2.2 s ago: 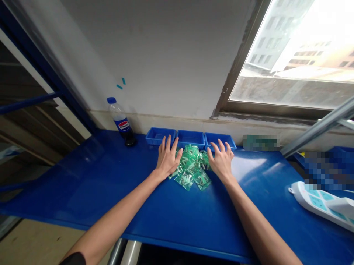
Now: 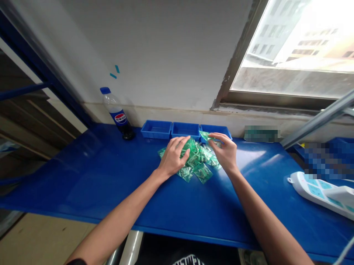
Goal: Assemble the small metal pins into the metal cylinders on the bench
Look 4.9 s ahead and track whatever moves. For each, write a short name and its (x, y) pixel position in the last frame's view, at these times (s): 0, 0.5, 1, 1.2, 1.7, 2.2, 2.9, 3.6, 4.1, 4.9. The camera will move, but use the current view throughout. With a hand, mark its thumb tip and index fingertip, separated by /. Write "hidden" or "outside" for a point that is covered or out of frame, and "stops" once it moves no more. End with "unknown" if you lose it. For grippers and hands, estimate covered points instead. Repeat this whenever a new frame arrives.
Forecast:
small green plastic bag of pins: (205, 137) hidden hidden hidden hidden hidden hidden (188, 149) (189, 146) (186, 137)
small green plastic bag of pins: (214, 160) (215, 156) (194, 134) (188, 144) (183, 143) (184, 137) (154, 129) stops
left hand: (188, 150)/(191, 138) (188, 154)/(190, 143) (178, 143)/(181, 138) (176, 144)/(177, 140) (182, 148)/(179, 137) (183, 144)/(181, 149) (169, 131)/(168, 127) (185, 153)/(187, 142) (186, 147)/(187, 142) (183, 142)/(180, 151)
right hand: (210, 140)/(208, 137) (211, 159)/(212, 151) (200, 138)/(197, 132) (189, 144)/(186, 143) (188, 146)/(189, 142) (187, 142)/(195, 136) (195, 137)/(197, 133) (190, 153)/(191, 145) (189, 149)/(190, 143) (188, 140)/(190, 137)

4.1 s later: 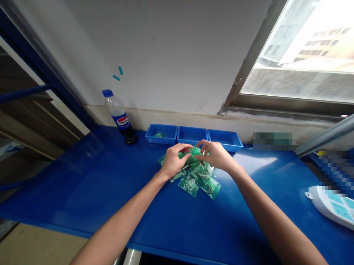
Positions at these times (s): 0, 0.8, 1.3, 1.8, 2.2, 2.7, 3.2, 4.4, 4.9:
small green plastic bag of pins: (195, 152) (192, 143) (160, 135) (160, 135) (160, 135) (160, 135) (160, 135) hidden hidden
small green plastic bag of pins: hidden hidden (209, 159) (209, 159) (211, 157) (202, 148) (194, 146) (169, 135) (169, 135)
small green plastic bag of pins: hidden hidden hidden hidden hidden hidden (201, 173) (207, 168) (206, 161)
left hand: (192, 155)/(193, 149) (190, 150)/(186, 159) (172, 136)/(172, 135) (173, 140)/(173, 136) (184, 147)/(186, 147) (193, 151)/(193, 150) (187, 144)/(185, 152) (200, 172)/(199, 163) (199, 160)/(195, 160)
right hand: (195, 157)/(196, 150) (195, 148)/(197, 144) (200, 145)/(200, 144) (211, 157)/(210, 150) (213, 162)/(210, 150) (206, 145)/(206, 143) (201, 147)/(199, 143) (211, 175)/(210, 166) (209, 158)/(210, 151)

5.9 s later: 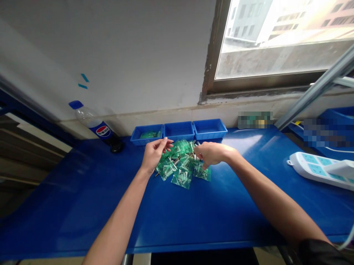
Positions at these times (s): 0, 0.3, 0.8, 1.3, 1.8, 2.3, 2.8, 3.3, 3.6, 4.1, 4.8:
small green plastic bag of pins: (203, 172) (203, 160) (191, 151) (154, 130) (150, 134) (150, 134) (150, 134) hidden hidden hidden hidden
small green plastic bag of pins: hidden hidden hidden (189, 163) (188, 160) (184, 150) (181, 146) (163, 134) (150, 134) stops
small green plastic bag of pins: hidden hidden hidden hidden hidden hidden (185, 164) (185, 164) (185, 162) (182, 150) (176, 143)
left hand: (168, 138)/(173, 143) (172, 141)/(176, 145) (183, 151)/(183, 151) (152, 132)/(154, 135) (166, 138)/(170, 140) (178, 146)/(178, 145) (178, 147)/(179, 147) (161, 137)/(160, 143) (155, 134)/(160, 134) (167, 139)/(171, 141) (173, 144)/(171, 154)
right hand: (207, 170)/(200, 160) (211, 151)/(203, 150) (197, 141)/(197, 141) (194, 161)/(197, 152) (194, 162)/(192, 154) (189, 143)/(194, 146) (186, 142)/(192, 143) (184, 150)/(190, 147) (185, 168)/(190, 155) (186, 149)/(188, 148) (182, 143)/(186, 144)

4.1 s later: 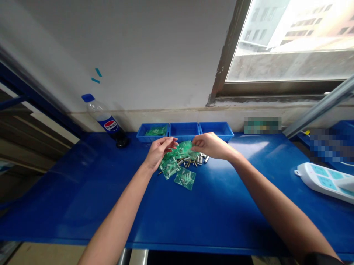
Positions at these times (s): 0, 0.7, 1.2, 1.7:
small green plastic bag of pins: (188, 150) (183, 143) (157, 131) (157, 131)
left hand: (174, 138)/(177, 140) (180, 144)/(176, 154) (165, 135)/(168, 133) (168, 136)/(171, 138)
right hand: (191, 150)/(193, 149) (189, 144)/(191, 145) (183, 173)/(190, 164) (188, 179)/(190, 166)

